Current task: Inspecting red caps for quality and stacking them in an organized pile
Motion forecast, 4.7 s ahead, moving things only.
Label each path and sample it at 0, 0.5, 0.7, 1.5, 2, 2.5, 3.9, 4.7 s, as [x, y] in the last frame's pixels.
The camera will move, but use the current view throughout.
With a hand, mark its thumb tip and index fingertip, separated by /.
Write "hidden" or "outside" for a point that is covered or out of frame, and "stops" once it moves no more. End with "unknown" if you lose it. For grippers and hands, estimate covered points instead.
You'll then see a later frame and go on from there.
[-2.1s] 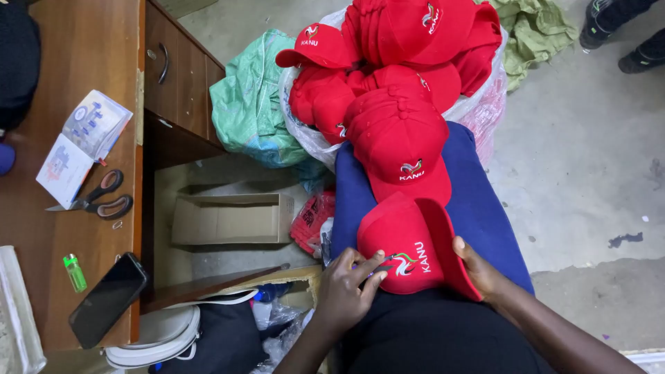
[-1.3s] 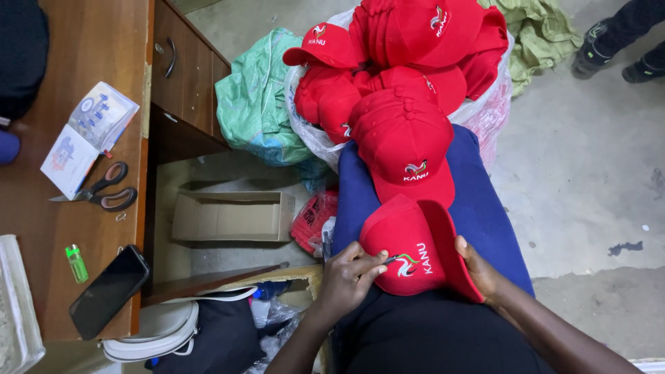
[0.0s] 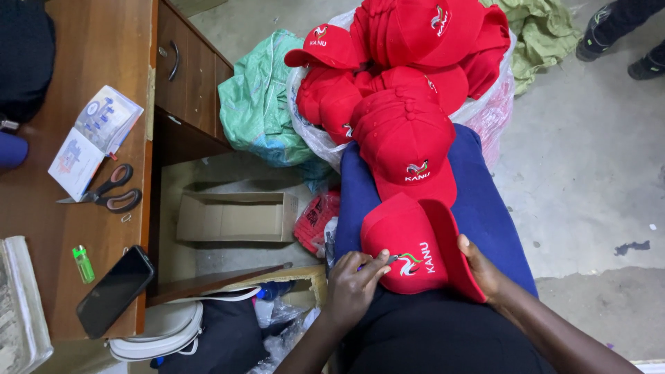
small purple thread snips: [384, 261] [402, 270] [407, 264] [414, 259] [415, 257] [417, 262] [421, 259] [422, 258]
left hand: [386, 268]/[388, 252] [406, 276]/[402, 254] [414, 269]/[407, 251] [416, 267]/[412, 250] [416, 265]/[411, 250] [417, 268]/[415, 257] [423, 267]/[420, 252] [424, 264]/[424, 254]
right hand: [459, 235]/[418, 231] [449, 237]/[415, 227] [452, 244]/[428, 226] [452, 246]/[424, 230] [452, 252]/[424, 234] [455, 237]/[420, 224] [460, 227]/[419, 236] [459, 229]/[422, 234]

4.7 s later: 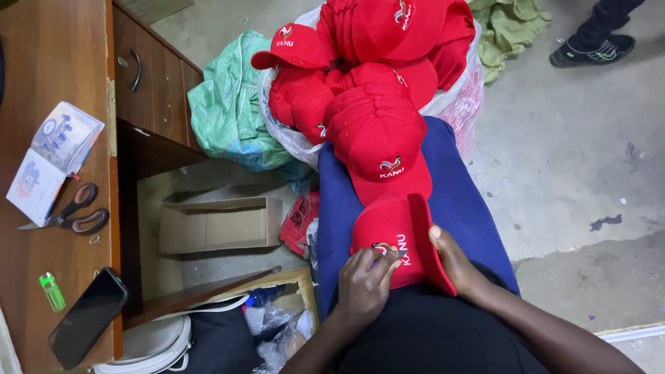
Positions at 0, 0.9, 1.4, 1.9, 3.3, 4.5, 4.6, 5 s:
red KANU cap: [400, 243] [398, 239] [400, 240] [401, 241] [395, 244] [251, 311] [273, 330] [276, 327]
small purple thread snips: [396, 256] [398, 264] [400, 264] [400, 260] [397, 261] [254, 256] [263, 268] [323, 213]
left hand: [398, 261]/[397, 251] [401, 270]/[397, 256] [399, 270]/[398, 254] [402, 265]/[401, 253] [395, 267]/[397, 253] [251, 266]/[253, 266] [259, 278]/[262, 272] [322, 217]/[329, 209]
right hand: [428, 225]/[394, 233] [434, 217]/[400, 221] [429, 214]/[387, 226] [428, 214]/[385, 227] [429, 222]/[389, 226] [408, 229]/[407, 216] [402, 230]/[403, 202] [408, 211]/[395, 194]

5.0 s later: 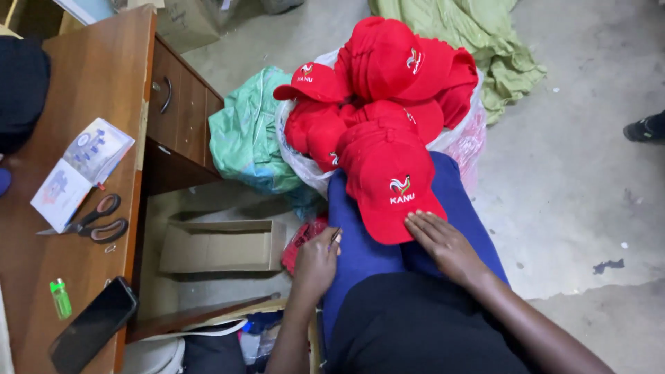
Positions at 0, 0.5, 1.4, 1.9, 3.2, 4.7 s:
red KANU cap: [282, 350] [296, 339] stops
red KANU cap: [398, 191] [405, 287] [412, 245] [394, 251] stops
small purple thread snips: [337, 238] [372, 256] hidden hidden [376, 273] [377, 272]
left hand: [335, 242]/[342, 234] [383, 251]/[394, 243] [385, 257]/[386, 246] [416, 291]/[406, 267] [383, 282]/[382, 266] [380, 275]/[382, 265]
right hand: [418, 240]/[406, 223] [434, 293]/[430, 265] [398, 274]/[398, 269] [441, 246]/[406, 251] [426, 259]/[399, 241] [419, 265]/[398, 248]

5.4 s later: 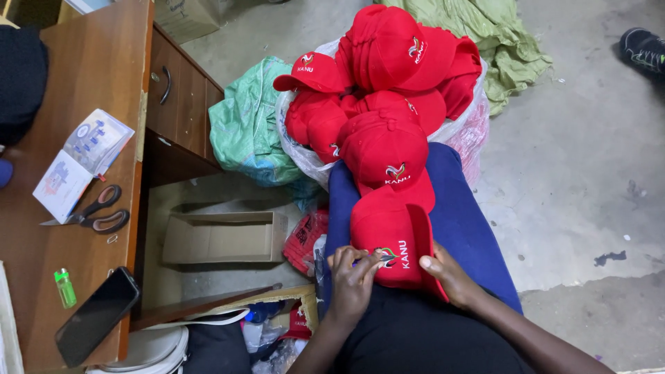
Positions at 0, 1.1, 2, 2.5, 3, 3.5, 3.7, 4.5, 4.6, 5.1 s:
right hand: [423, 259]/[400, 235] [426, 262]/[405, 235] [425, 269]/[402, 238] [425, 271]/[400, 236] [425, 270]/[400, 239] [427, 253]/[402, 232] [427, 253]/[400, 230] [431, 248]/[404, 231] stops

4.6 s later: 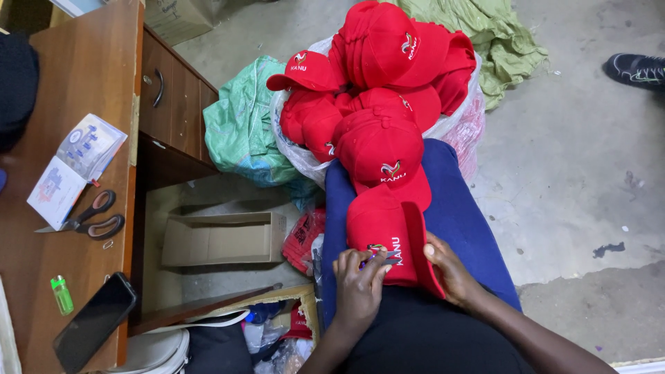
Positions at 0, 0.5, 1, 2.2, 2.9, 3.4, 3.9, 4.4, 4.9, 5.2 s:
small purple thread snips: [382, 259] [382, 259] [384, 261] [385, 258] [388, 264] [390, 266] [384, 263] [375, 259] [358, 254] [355, 256]
left hand: [387, 267]/[387, 251] [387, 267]/[388, 251] [387, 268]/[387, 250] [386, 263]/[388, 251] [391, 271]/[389, 257] [391, 271]/[392, 256] [387, 267]/[387, 255] [377, 264]/[376, 248] [358, 259]/[356, 243] [360, 260]/[359, 244]
right hand: [426, 249]/[400, 229] [425, 247]/[400, 227] [423, 246]/[401, 229] [423, 249]/[399, 233] [425, 234]/[397, 230] [425, 233]/[396, 229] [425, 235]/[396, 232] [431, 239]/[394, 236] [433, 245]/[399, 236] [432, 246]/[397, 236]

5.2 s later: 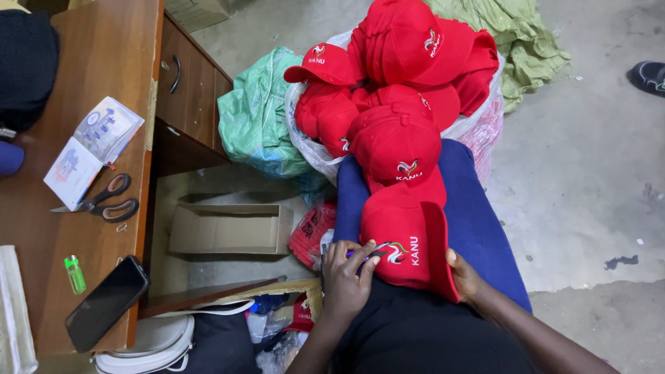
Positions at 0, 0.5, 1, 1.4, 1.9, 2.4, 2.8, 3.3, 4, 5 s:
red KANU cap: [406, 239] [407, 240] [407, 241] [407, 243] [406, 243] [404, 243] [404, 247] [266, 314] [286, 347] [286, 347]
red KANU cap: [404, 158] [404, 158] [404, 158] [404, 158] [404, 158] [404, 158] [404, 158] [404, 158] [411, 172] [400, 280]
small purple thread snips: [370, 252] [372, 251] [371, 250] [372, 251] [365, 244] [377, 290] [333, 250] [274, 260] [342, 237] [368, 276]
left hand: [375, 256]/[374, 241] [376, 255]/[375, 241] [374, 254]/[375, 244] [373, 255]/[375, 246] [365, 252]/[362, 235] [403, 299]/[421, 299] [346, 233]/[349, 215] [268, 273]/[275, 269] [349, 235]/[358, 223] [392, 265]/[407, 255]
right hand: [448, 247]/[411, 235] [447, 251]/[415, 235] [451, 254]/[416, 237] [448, 254]/[416, 237] [452, 258]/[422, 241] [445, 244]/[413, 238] [433, 255]/[415, 236] [410, 251]/[410, 234] [439, 224]/[430, 211] [438, 238]/[412, 253]

